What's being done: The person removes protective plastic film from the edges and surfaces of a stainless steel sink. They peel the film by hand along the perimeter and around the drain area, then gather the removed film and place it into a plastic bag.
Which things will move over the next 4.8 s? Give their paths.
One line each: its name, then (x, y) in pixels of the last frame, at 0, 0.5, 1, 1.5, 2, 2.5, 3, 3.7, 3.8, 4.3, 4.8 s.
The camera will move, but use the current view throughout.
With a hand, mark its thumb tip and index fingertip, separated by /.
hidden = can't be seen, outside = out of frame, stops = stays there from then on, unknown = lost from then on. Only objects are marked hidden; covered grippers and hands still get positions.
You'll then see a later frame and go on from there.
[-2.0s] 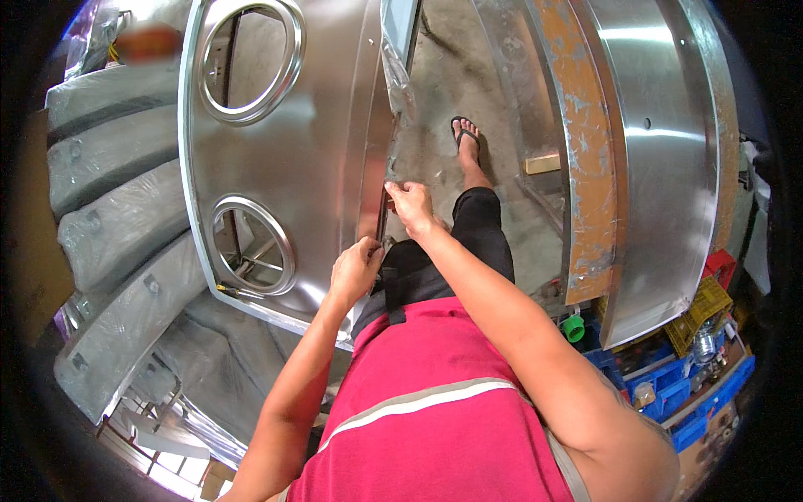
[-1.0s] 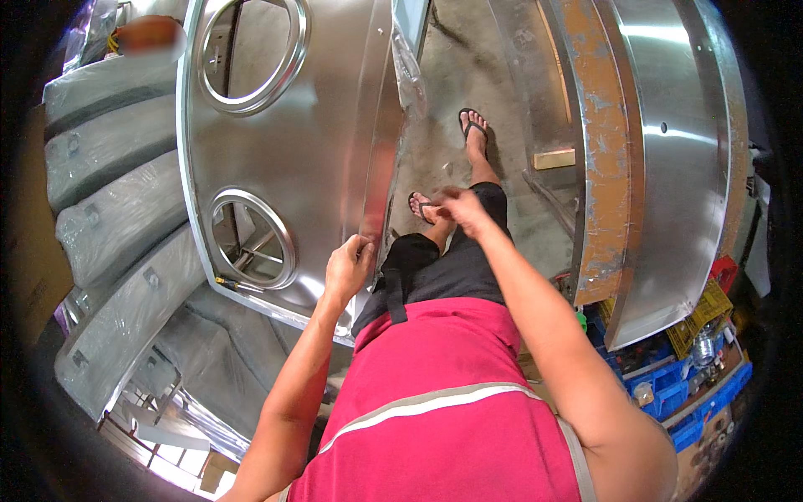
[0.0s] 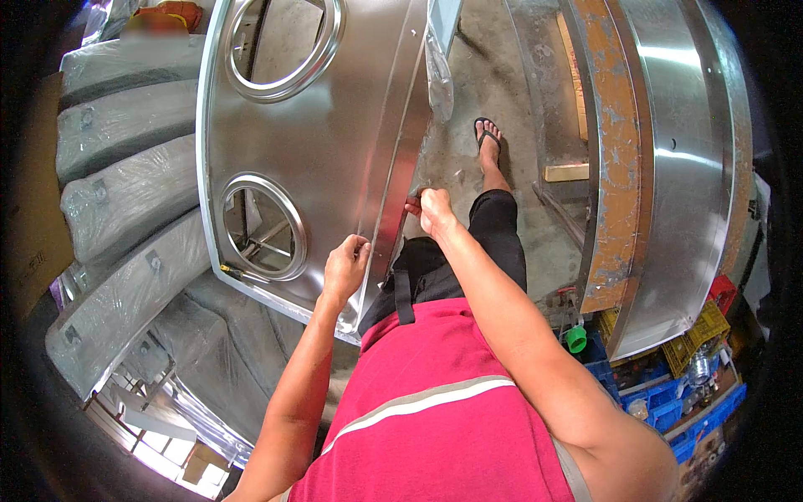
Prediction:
strip of protective plastic film: (438, 78) (438, 78) (438, 78) (433, 56) (439, 75) (446, 75) (443, 73) (433, 44) (442, 31) (449, 16) (464, 24)
left hand: (368, 245)/(364, 245) (367, 251)/(363, 250) (406, 158)/(392, 161) (436, 94)/(427, 104) (440, 115)/(437, 116) (455, 121)/(449, 123) (451, 115)/(439, 124) (429, 32)/(426, 34) (432, 30)/(429, 35) (455, 38)/(452, 37) (503, 52)/(491, 44)
right hand: (420, 190)/(416, 190) (412, 184)/(406, 182) (485, 158)/(479, 155) (444, 54)/(457, 64) (426, 73)/(444, 89) (452, 84)/(465, 103) (487, 92)/(493, 102) (475, 28)/(485, 45) (454, 13)/(477, 35) (444, 19)/(458, 32) (473, 17)/(489, 32)

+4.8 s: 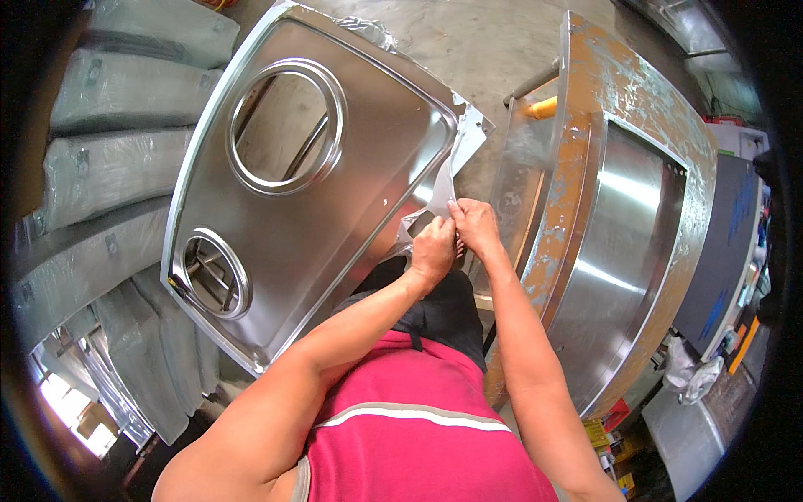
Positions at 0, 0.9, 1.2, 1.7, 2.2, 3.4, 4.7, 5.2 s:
strip of protective plastic film: (440, 198) (424, 207) (423, 210) (429, 203) (422, 203) (430, 207) (432, 187) (434, 175)
left hand: (458, 238)/(451, 229) (400, 242)/(390, 243) (431, 269)/(421, 265) (411, 220)/(392, 216) (404, 220)/(398, 221) (444, 270)/(439, 266) (462, 285)/(463, 268) (424, 178)/(413, 175)
right hand: (450, 202)/(457, 215) (398, 223)/(418, 231) (419, 229)/(428, 232) (447, 218)/(451, 214) (413, 208)/(420, 214) (449, 240)/(453, 235) (421, 205)/(427, 208) (445, 182)/(451, 178)

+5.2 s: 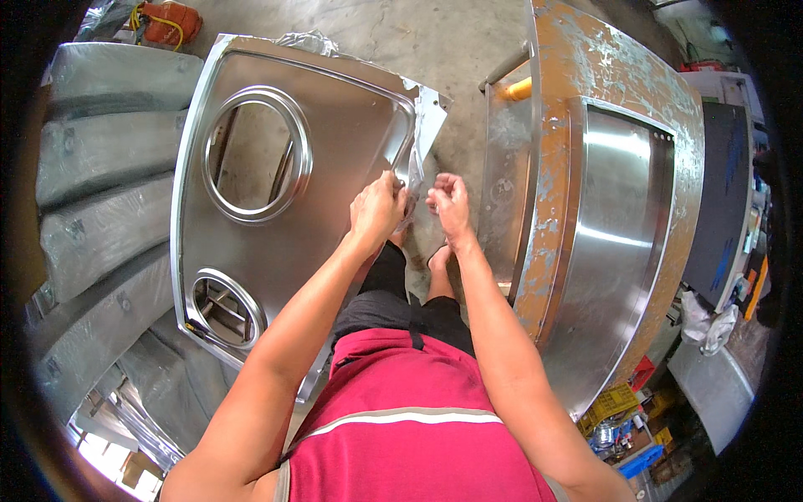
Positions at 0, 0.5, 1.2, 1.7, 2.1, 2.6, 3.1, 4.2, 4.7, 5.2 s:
strip of protective plastic film: (413, 186) (412, 171) (410, 208) (425, 199) (433, 174) (418, 178) (421, 160) (442, 146) (430, 176) (433, 175)
left hand: (404, 190)/(392, 188) (409, 159)/(394, 167) (426, 170)/(415, 173) (432, 184)/(426, 184) (440, 191)/(429, 193) (440, 146)/(418, 153) (432, 151)/(422, 157) (454, 170)/(442, 170) (428, 117)/(435, 109) (423, 117)/(431, 107)
right hand: (427, 187)/(432, 181) (409, 177)/(414, 187) (420, 194)/(424, 198) (422, 204)/(423, 211) (435, 211)/(431, 214) (459, 147)/(461, 153) (416, 128)/(432, 130) (448, 137)/(460, 151) (446, 135)/(456, 147) (443, 134)/(454, 148)

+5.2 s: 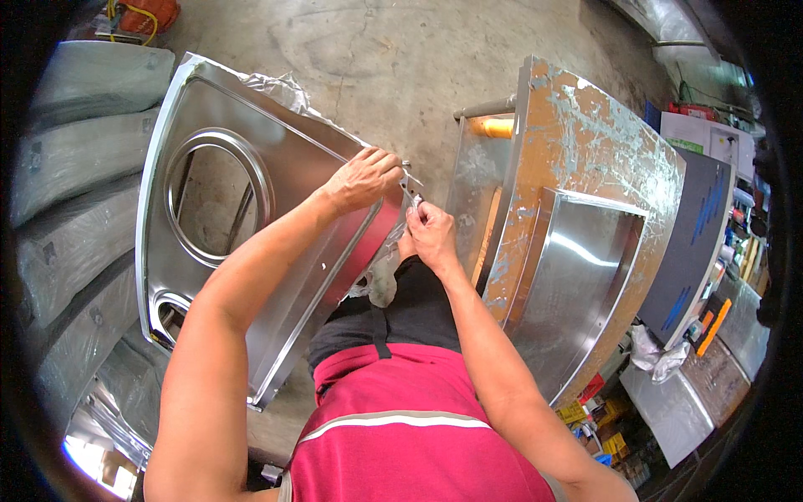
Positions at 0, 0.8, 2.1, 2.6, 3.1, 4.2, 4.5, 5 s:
strip of protective plastic film: (395, 248) (393, 248) (387, 249) (384, 246) (411, 217) (395, 271) stops
left hand: (391, 187)/(400, 177) (397, 158)/(398, 144) (376, 141)/(380, 138) (381, 188)/(373, 187) (403, 222)/(398, 205) (396, 222)/(398, 217) (394, 223)/(394, 218) (389, 231)/(387, 224)
right hand: (409, 208)/(419, 221) (411, 208)/(419, 222) (394, 192)/(413, 193) (403, 194)/(410, 200) (424, 213)/(428, 228) (400, 198)/(403, 197) (411, 196)/(409, 188) (390, 193)/(394, 190)

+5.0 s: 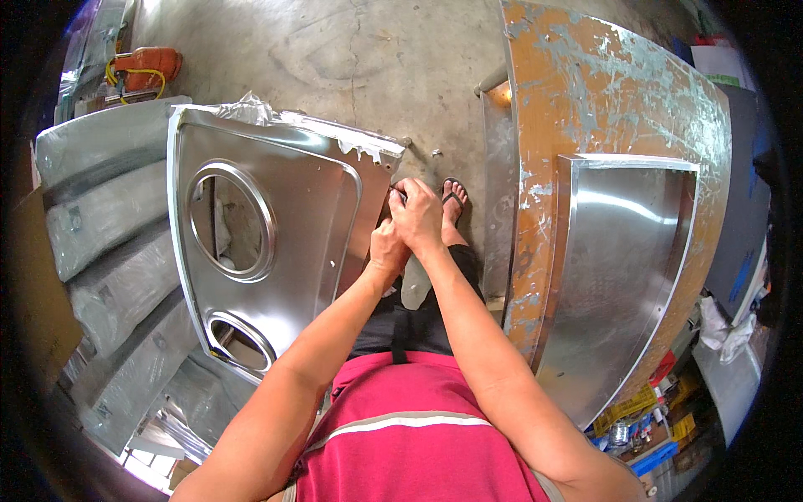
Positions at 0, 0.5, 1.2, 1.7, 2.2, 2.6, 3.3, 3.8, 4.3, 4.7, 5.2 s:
strip of protective plastic film: (413, 276) (414, 274) (413, 278) (413, 279) (413, 265) (411, 248) (379, 269) (381, 279) (376, 279) (372, 278) (370, 270)
left hand: (410, 230)/(407, 223) (407, 230)/(406, 228) (410, 229)/(406, 225) (407, 231)/(403, 231) (403, 236)/(399, 236) (404, 253)/(403, 248) (351, 269)/(332, 251) (351, 265)/(339, 243) stops
right hand: (393, 192)/(399, 188) (400, 183)/(402, 183) (397, 185)/(404, 185) (400, 177)/(404, 179) (404, 191)/(404, 197) (437, 202)/(428, 192) (383, 228)/(382, 240) (425, 240)/(410, 229) (381, 226)/(374, 228) (382, 216)/(391, 221) (399, 215)/(389, 202)

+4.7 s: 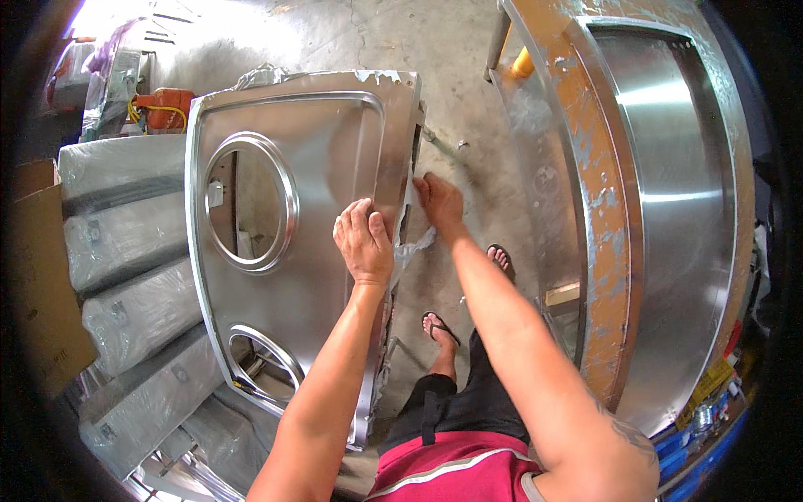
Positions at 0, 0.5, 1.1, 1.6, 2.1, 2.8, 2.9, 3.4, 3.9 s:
strip of protective plastic film: (412, 245) (407, 221) (407, 221) (399, 242) (401, 241) (405, 223) (405, 219) (406, 240) (407, 214)
right hand: (415, 177)/(425, 187) (432, 161)/(419, 160) (423, 181)/(422, 181) (396, 233)/(397, 240) (407, 228)/(400, 235) (411, 208)/(412, 211) (411, 206)/(411, 209) (450, 205)/(445, 209) (400, 216)/(393, 222)

